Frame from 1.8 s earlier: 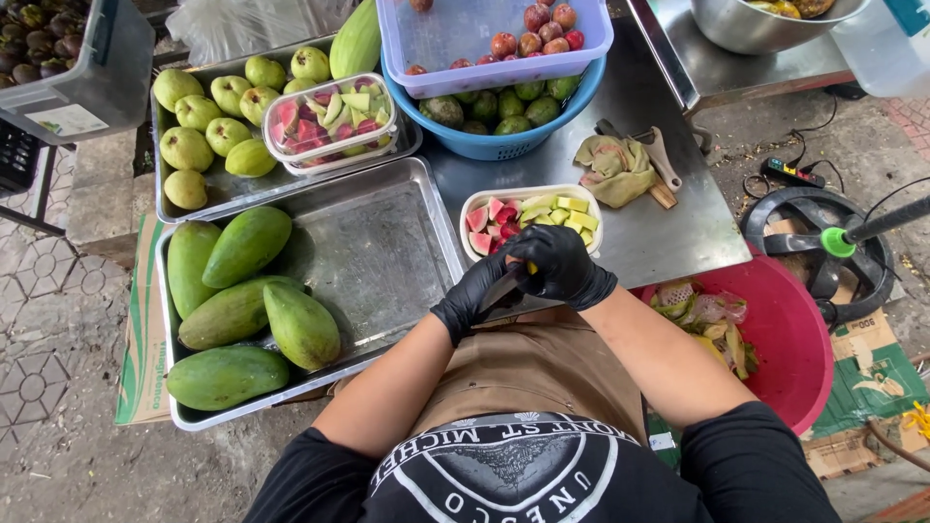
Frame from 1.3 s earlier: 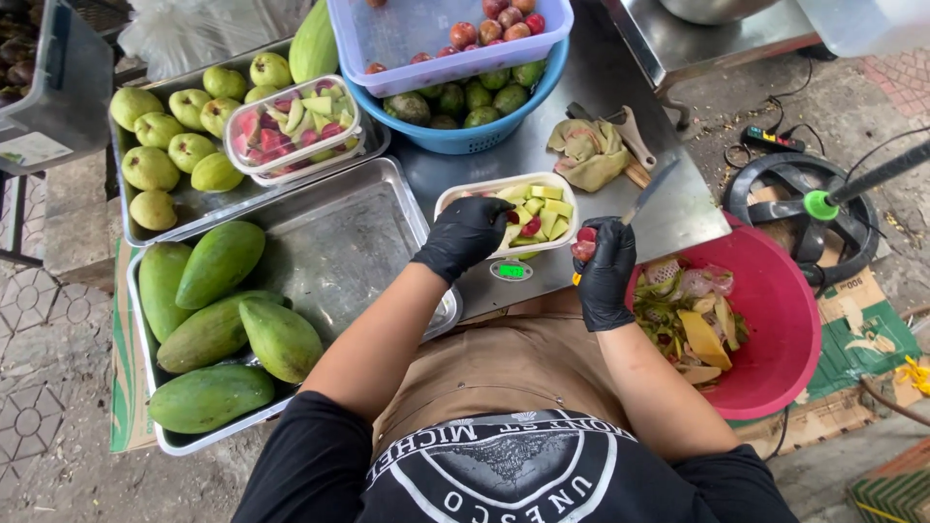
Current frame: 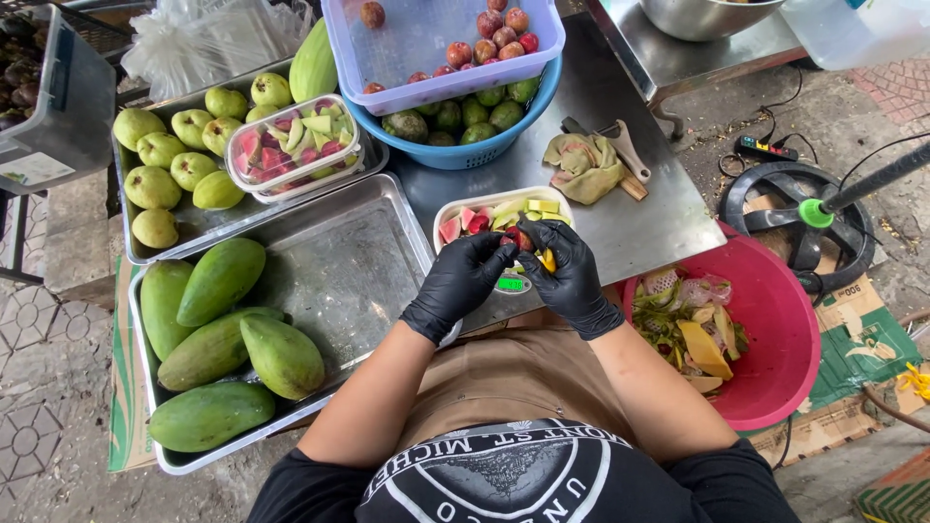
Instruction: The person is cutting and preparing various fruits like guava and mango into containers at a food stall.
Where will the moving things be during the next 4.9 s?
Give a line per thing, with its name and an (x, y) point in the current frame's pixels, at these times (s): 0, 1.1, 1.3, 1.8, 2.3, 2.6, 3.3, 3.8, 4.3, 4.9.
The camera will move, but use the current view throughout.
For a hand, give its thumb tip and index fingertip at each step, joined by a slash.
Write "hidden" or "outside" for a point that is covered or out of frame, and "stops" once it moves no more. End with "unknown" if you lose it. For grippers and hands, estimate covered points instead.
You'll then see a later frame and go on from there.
yellow-handled knife: (538, 248) (647, 247) (626, 218) (567, 208) (555, 228) (549, 260) (585, 283) (564, 234) (580, 227) (634, 219)
red plum: (517, 238) (600, 248) (568, 222) (530, 225) (526, 237) (524, 255) (533, 306) (483, 194) (487, 205) hidden
left hand: (511, 250)/(510, 242) (560, 226)/(548, 214) (569, 243)/(569, 206) (523, 238)/(526, 222) (513, 247)/(516, 241) (507, 252)/(517, 264) (522, 289)/(533, 305) (490, 205)/(484, 185) (482, 198)/(474, 192) (447, 182)/(435, 164)
right hand: (521, 253)/(523, 223) (599, 257)/(612, 235) (578, 233)/(585, 208) (531, 242)/(530, 219) (524, 253)/(523, 231) (529, 267)/(525, 236) (560, 303)/(552, 278) (538, 259)/(555, 242) (562, 242)/(576, 238) (625, 234)/(634, 220)

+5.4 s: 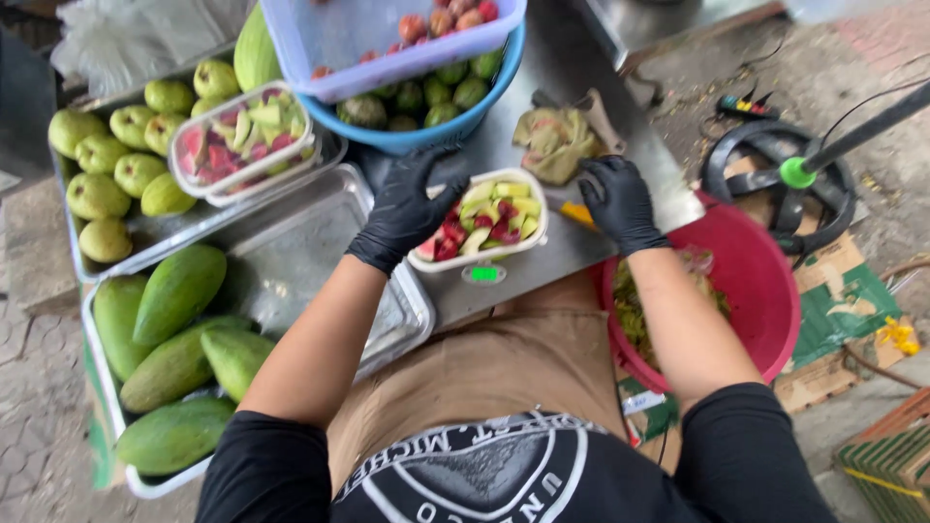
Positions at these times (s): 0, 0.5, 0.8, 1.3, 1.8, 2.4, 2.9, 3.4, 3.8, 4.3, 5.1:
clear plastic lid: hidden hidden hidden outside outside outside (416, 154) (459, 220) (473, 226) stops
stained green cloth: (557, 142) (576, 132) (576, 145) (557, 165) (556, 164) (535, 161) stops
left hand: (460, 178)/(449, 146) (575, 111)/(572, 97) (574, 122)/(558, 136) (570, 140)/(561, 99) (583, 134)/(577, 100) (522, 99)/(535, 93) (450, 190)/(529, 219) (386, 223)/(371, 200) (431, 231)/(406, 200) (473, 252)/(445, 197) (463, 272)/(436, 197)
right hand: (580, 186)/(579, 162) (584, 123)/(585, 114) (588, 111)/(600, 110) outside outside outside (530, 147)/(527, 124) (521, 212)/(535, 150) (510, 194)/(509, 174) (491, 232)/(495, 183) (494, 265)/(487, 201)

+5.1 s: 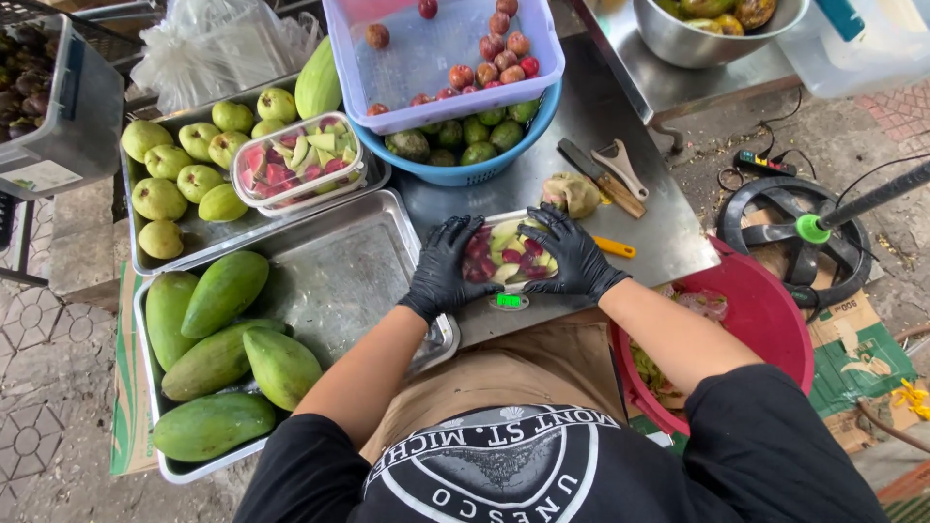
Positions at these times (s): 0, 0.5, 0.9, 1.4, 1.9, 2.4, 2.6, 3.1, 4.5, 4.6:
beige container of cut fruit: (509, 253) (521, 246) (521, 250) (514, 253) (404, 213) (291, 139) (294, 133) (305, 130) stops
clear plastic lid: (509, 250) (521, 243) (520, 247) (513, 250) (402, 211) (288, 134) (292, 128) (303, 127) stops
left hand: (496, 290)/(478, 217) (486, 283)/(455, 205) (458, 228)/(470, 238) (450, 242)/(472, 244) (342, 232)/(357, 230) (233, 146)/(241, 158) (231, 147)/(243, 155) (329, 214)/(342, 193) (483, 227)/(495, 230) (484, 227)/(497, 229)
right hand: (526, 286)/(523, 226) (481, 275)/(476, 227) (473, 289)/(469, 230) (532, 229)/(548, 190) (474, 204)/(473, 174) (348, 140)/(353, 118) (355, 142)/(357, 124) (562, 136)/(551, 123) outside outside

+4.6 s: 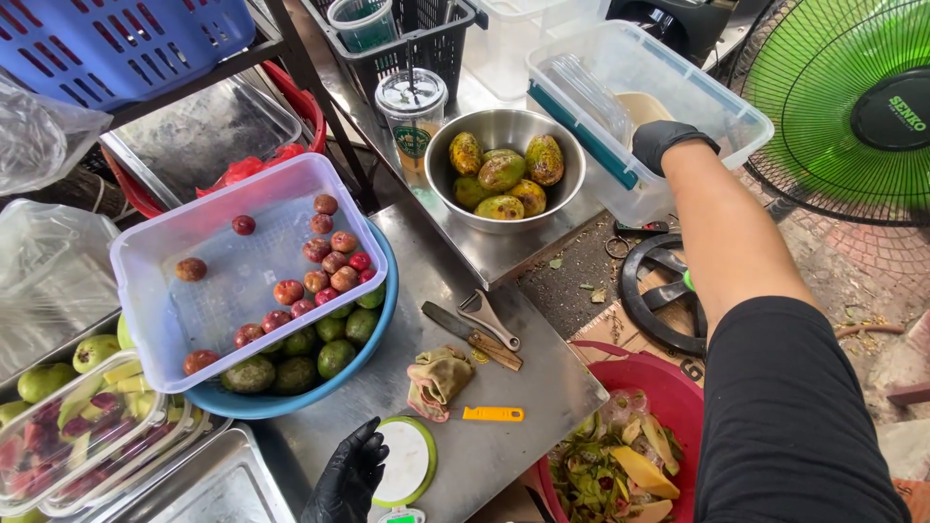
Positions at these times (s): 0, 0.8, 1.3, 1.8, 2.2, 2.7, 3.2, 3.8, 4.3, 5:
yellow-handled knife: (468, 413) (468, 413) (468, 413) (468, 413) (468, 413) (468, 413) (468, 413) (494, 388) (537, 395) (502, 303)
stained green cloth: (439, 381) (439, 381) (439, 381) (439, 381) (439, 381) (439, 381) (439, 381) (439, 381) (439, 381) (479, 326)
empty beige container: (642, 118) (647, 117) (639, 107) (553, 108) (411, 428) (377, 471) (388, 472) (388, 472) (399, 451) (407, 444)
left hand: (350, 437)/(372, 423) (358, 435)/(380, 423) (357, 445)/(382, 431) (326, 504)/(351, 466) outside outside outside outside/(284, 517) outside/(330, 435) outside/(270, 468)
right hand: (606, 117)/(600, 105) (609, 116)/(610, 107) (666, 136)/(675, 130) (590, 214)/(598, 205) (468, 439)/(453, 430) outside/(323, 494) outside (516, 406)/(502, 376) (541, 420)/(548, 395) (503, 323)/(497, 311)

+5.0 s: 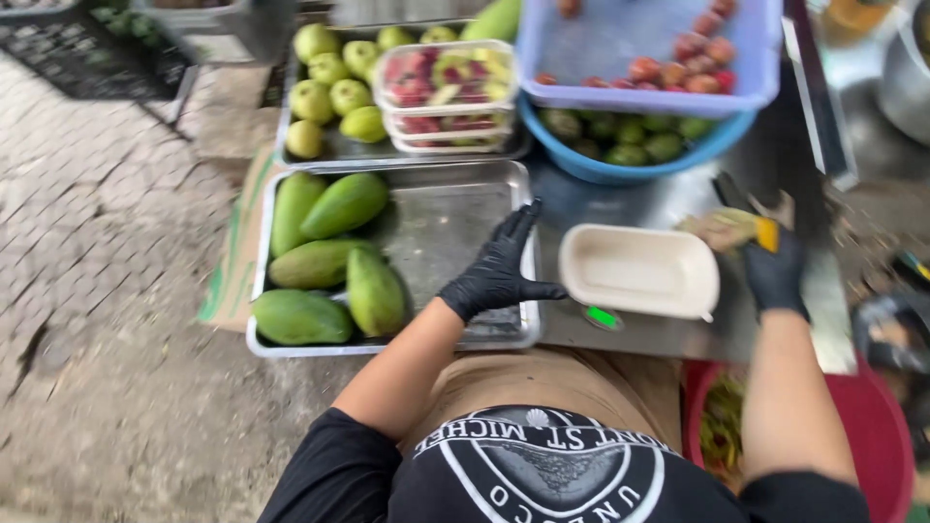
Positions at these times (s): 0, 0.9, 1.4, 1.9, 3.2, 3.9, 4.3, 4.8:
yellow-handled knife: (763, 221) (770, 220) hidden hidden (637, 274) (717, 243) (746, 254) (630, 277)
stained green cloth: (721, 228) (688, 207) stops
peeled pale green mango: (494, 20) (494, 20) (494, 20) outside (399, 203) (521, 240) (504, 175) (442, 245)
left hand: (561, 297)/(534, 201) (448, 159)/(467, 149) (440, 65)/(433, 54) (488, 77)/(464, 24) (300, 97)/(375, 58) (398, 157)/(467, 134) (414, 171)/(459, 143) (433, 185)/(488, 162)
right hand: (749, 240)/(750, 226) (747, 227)/(764, 208) unknown

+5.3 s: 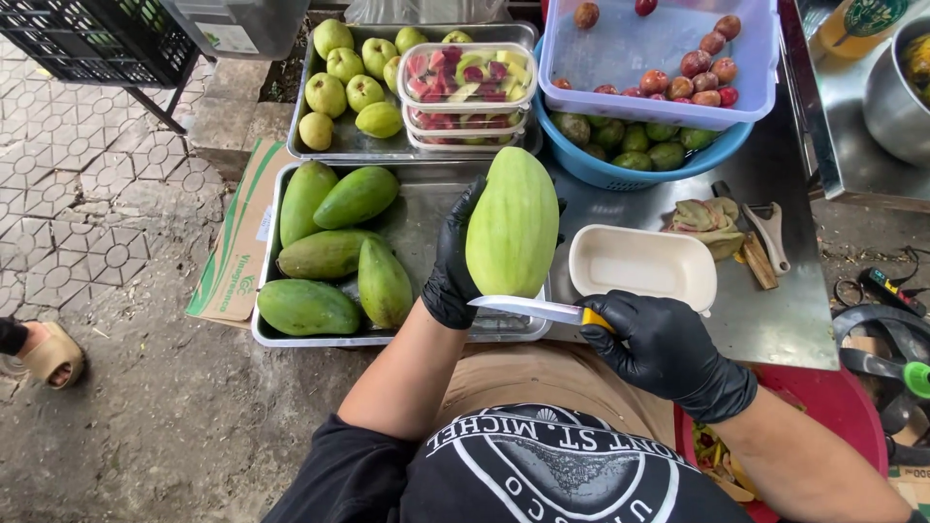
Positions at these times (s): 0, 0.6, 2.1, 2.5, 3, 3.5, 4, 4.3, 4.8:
yellow-handled knife: (567, 312) (555, 314) (731, 328) (720, 243) (595, 297) (555, 305) (527, 288) (531, 273) (512, 290)
peeled pale green mango: (511, 225) (521, 230) (504, 220) (507, 221) (501, 206) (500, 221) (490, 219) (490, 221) (475, 259)
left hand: (480, 179)/(535, 174) (492, 189)/(541, 188) (478, 190)/(521, 182) (461, 183)/(511, 170) (458, 164)/(516, 146) (462, 175)/(523, 169) (448, 183)/(504, 173) (441, 181)/(499, 171) (412, 178)/(450, 178)
right hand: (587, 334)/(588, 308) (573, 335)/(581, 318) (743, 333)/(739, 330) (719, 260)/(728, 249) (620, 308)/(610, 277) (576, 317)/(574, 300) (541, 301)/(556, 291) (539, 287)/(556, 279) (518, 304)/(531, 299)

